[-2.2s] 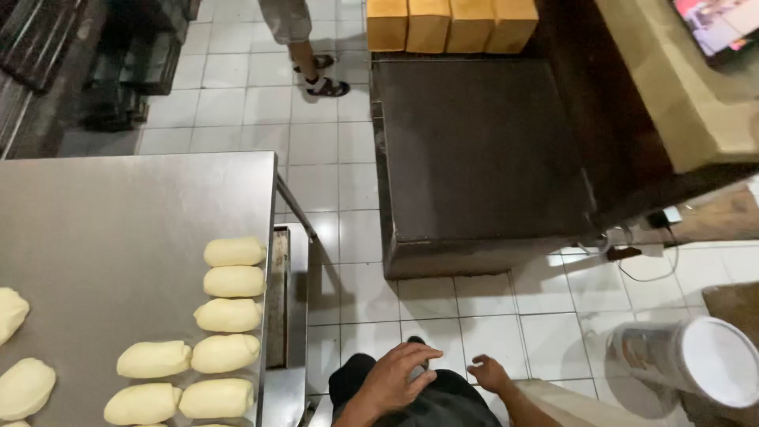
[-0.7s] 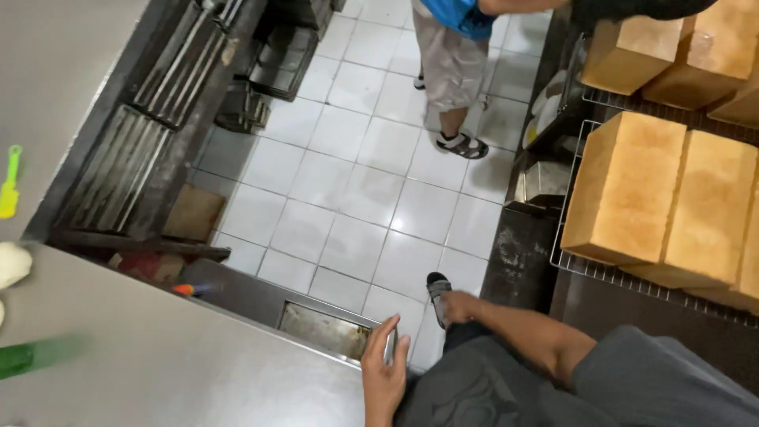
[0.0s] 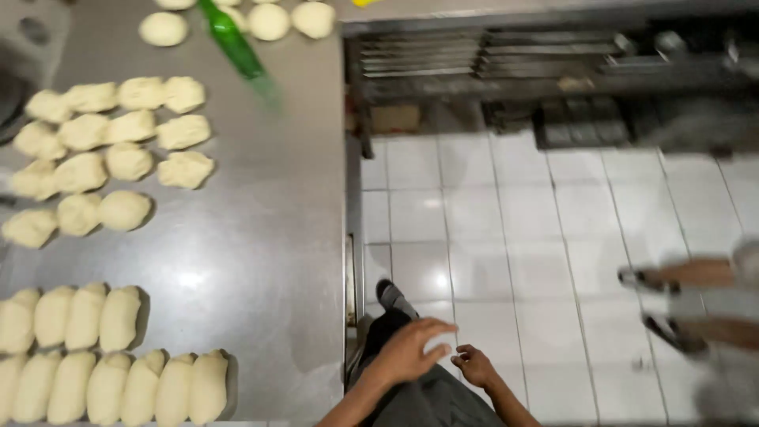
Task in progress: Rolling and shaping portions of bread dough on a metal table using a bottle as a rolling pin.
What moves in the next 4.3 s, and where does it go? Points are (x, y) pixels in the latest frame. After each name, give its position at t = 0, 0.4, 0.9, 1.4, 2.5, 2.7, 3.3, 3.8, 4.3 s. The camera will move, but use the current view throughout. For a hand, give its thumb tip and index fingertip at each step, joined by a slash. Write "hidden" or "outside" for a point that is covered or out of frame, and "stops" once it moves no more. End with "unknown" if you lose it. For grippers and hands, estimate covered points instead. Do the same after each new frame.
green glass bottle: (234, 45) (234, 45) (234, 45) (256, 144) (336, 308) (360, 349) (327, 411) (239, 321) (253, 300)
piece of bread dough: (186, 168) (186, 168) (186, 168) (186, 168) (204, 208) (214, 203) (290, 300) (276, 306) (281, 306)
left hand: (448, 343)/(453, 323) (381, 239)/(380, 220) (341, 237)/(328, 235) (296, 169)/(247, 180) (356, 283)/(333, 312) (374, 317)/(355, 349) (349, 370)/(326, 395) (294, 315)/(250, 335) (290, 304)/(265, 303)
right hand: (453, 356)/(458, 349) (393, 208)/(394, 203) (235, 85)/(235, 40) (293, 162)/(254, 146) (232, 213)/(201, 220) (222, 206)/(208, 209) (284, 286)/(275, 289) (306, 285)/(284, 273) (281, 288)/(271, 288)

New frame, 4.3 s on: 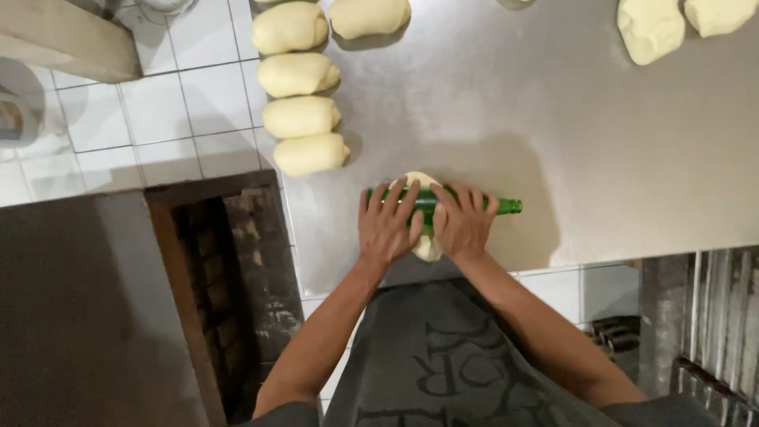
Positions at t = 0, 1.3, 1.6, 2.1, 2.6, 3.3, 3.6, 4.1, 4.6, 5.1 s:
green glass bottle: (436, 205) (447, 273) (449, 285) (415, 155) (429, 167) (439, 238) (420, 116) (387, 133) (350, 275) (387, 309)
piece of bread dough: (421, 216) (415, 216) (415, 212) (406, 218) (401, 222) (412, 208) (410, 200) (407, 230) stops
piece of bread dough: (651, 27) (651, 27) (651, 27) (651, 27) (651, 27) (651, 27) (651, 27) (604, 9) (605, 153) (495, 239)
left hand: (418, 216)/(417, 185) (430, 272)/(413, 245) (420, 304)/(413, 275) (394, 135)/(383, 143) (407, 134)/(389, 122) (409, 264)/(403, 241) (405, 155)/(381, 110) (400, 184)/(372, 161) (367, 294)/(356, 279) (408, 321)/(384, 296)
right hand: (440, 204)/(436, 187) (444, 280)/(440, 244) (447, 310)/(439, 263) (410, 145)/(415, 136) (428, 158)/(430, 149) (443, 261)/(438, 220) (406, 100)/(408, 101) (565, 44)/(589, 1) (643, 134)/(590, 105) (471, 229)/(486, 195)

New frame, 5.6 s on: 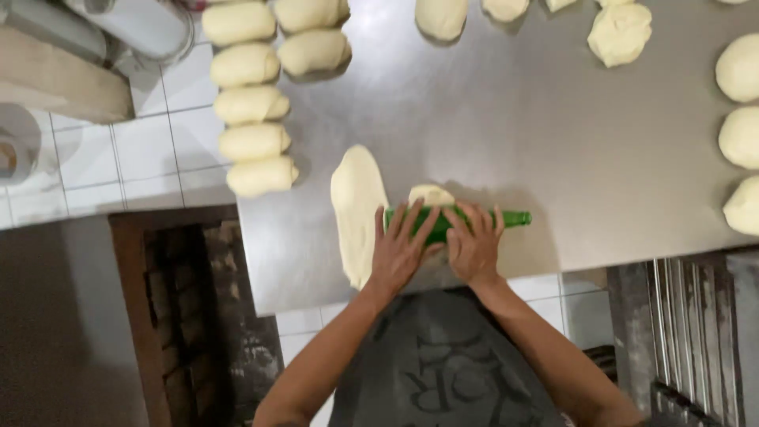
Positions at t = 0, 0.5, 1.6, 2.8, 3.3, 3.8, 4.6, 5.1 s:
green glass bottle: (451, 222) (434, 167) (455, 300) (460, 296) (424, 143) (386, 193) (367, 297) (453, 266)
piece of bread dough: (432, 211) (425, 206) (421, 214) (417, 212) (421, 209) (419, 199) stops
piece of bread dough: (441, 15) (441, 15) (441, 15) (441, 15) (441, 15) (422, 11) (501, 208) (498, 222)
left hand: (439, 245)/(435, 209) (416, 184)/(404, 164) (433, 316)/(422, 284) (439, 316)/(431, 286) (416, 175)/(387, 120) (399, 224)/(367, 204) (377, 328)/(370, 306) (460, 294)/(426, 260)
right hand: (449, 225)/(447, 207) (436, 177)/(430, 162) (448, 320)/(443, 272) (460, 320)/(454, 274) (421, 115)/(415, 96) (408, 59)/(405, 6) (502, 192)/(499, 185) (477, 250)/(484, 202)

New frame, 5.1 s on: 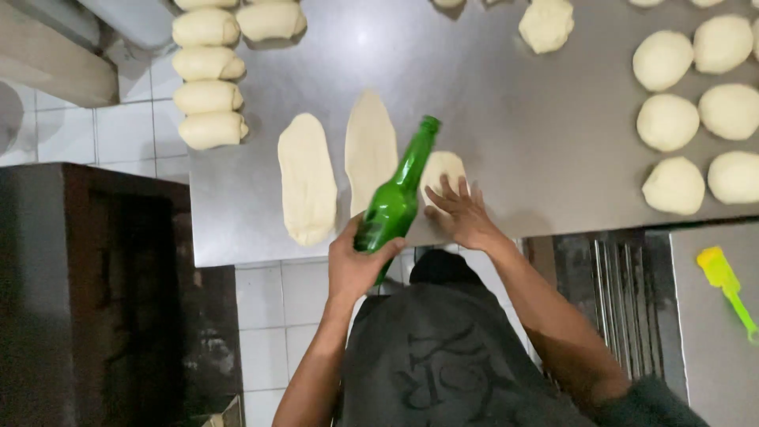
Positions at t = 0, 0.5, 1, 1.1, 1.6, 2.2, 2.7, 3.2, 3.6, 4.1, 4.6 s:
green glass bottle: (394, 204) (461, 140) (460, 143) (460, 114) (470, 154) (481, 189) (461, 114) (458, 95) (476, 200) (481, 227) (466, 104)
piece of bread dough: (442, 178) (448, 139) (456, 159) (456, 142) (454, 144) (456, 154) (455, 137) (452, 150) (452, 169) (454, 166) (456, 151)
left hand: (398, 226)/(372, 201) (455, 166)/(450, 128) (446, 169)/(438, 138) (446, 130)/(436, 101) (459, 127)/(432, 101) (466, 206)/(456, 169) (449, 111)/(436, 99) (433, 74)/(422, 85) (458, 180)/(433, 156) (465, 243)/(457, 208) (441, 81)/(432, 83)
right hand: (429, 214)/(435, 170) (461, 147)/(457, 134) (462, 144)/(457, 130) (458, 120)/(453, 103) (466, 152)/(469, 140) (472, 218)/(478, 176) (459, 112)/(458, 105) (450, 72)/(454, 85) (462, 206)/(465, 181) (473, 257)/(473, 215) (454, 87)/(456, 85)

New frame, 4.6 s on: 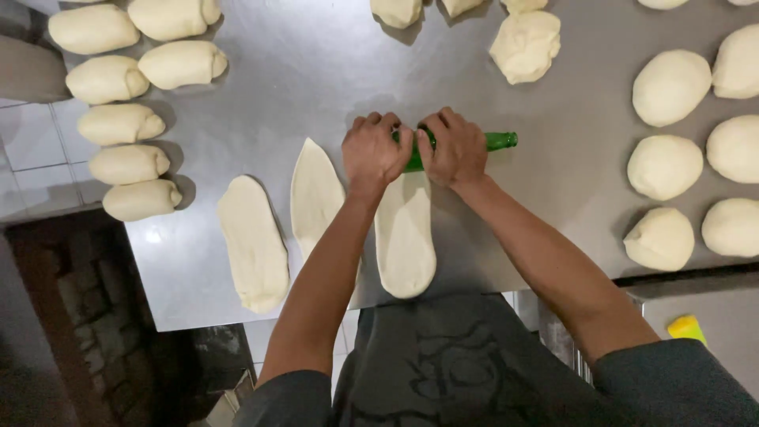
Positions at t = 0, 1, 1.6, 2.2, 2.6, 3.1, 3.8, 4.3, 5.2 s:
green glass bottle: (434, 148) (444, 301) (419, 136) (361, 213) (319, 308) (396, 286) (501, 181) (487, 147) (515, 307)
piece of bread dough: (525, 46) (525, 46) (525, 46) (522, 71) (518, 228) (477, 224) (479, 229) (468, 219) (488, 229)
left hand: (404, 122)/(397, 119) (418, 320)/(405, 289) (397, 171)/(387, 115) (381, 250)/(366, 225) (338, 336)/(331, 314) (410, 338)/(381, 295) (478, 169)/(462, 172) (463, 139)/(448, 121) (486, 322)/(490, 296)
right hand: (420, 130)/(423, 124) (437, 324)/(429, 278) (390, 103)/(396, 103) (522, 91)/(525, 58) (563, 207)/(523, 193) (462, 262)/(471, 226) (492, 157)/(497, 164) (483, 137)/(480, 125) (512, 332)/(516, 282)

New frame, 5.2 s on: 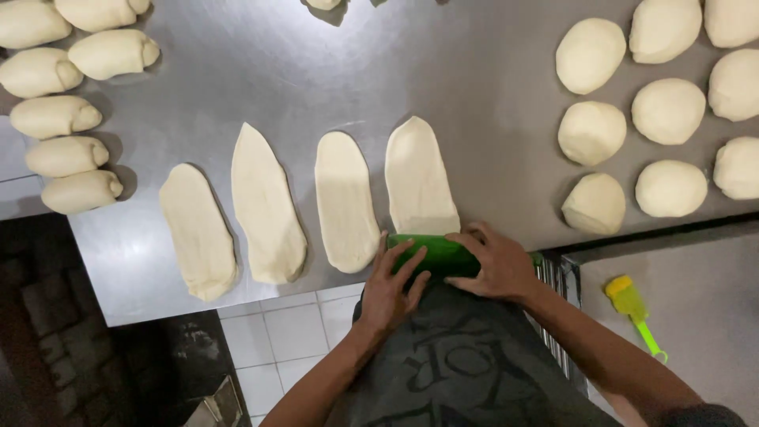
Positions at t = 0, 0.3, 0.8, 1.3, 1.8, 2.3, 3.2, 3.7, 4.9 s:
green glass bottle: (451, 256) (436, 164) (439, 117) (514, 130) (537, 142) stops
piece of bread dough: (420, 185) (424, 201) (418, 203) (415, 185) (411, 201) (411, 202) (404, 138) (399, 118) (224, 122)
left hand: (425, 273)/(425, 246) (409, 166)/(399, 138) (414, 150)/(410, 99) (470, 184)/(461, 122) (429, 280)/(425, 236) (419, 264)/(413, 235) (387, 120)/(391, 111) (381, 102)/(386, 102) (189, 239)/(195, 231)
right hand: (451, 281)/(451, 234) (430, 166)/(427, 144) (419, 81)/(427, 83) (460, 152)/(493, 117) (452, 238)/(498, 202) (425, 260)/(422, 232) (416, 109)/(408, 100) (412, 86)/(399, 85) (219, 124)/(226, 95)

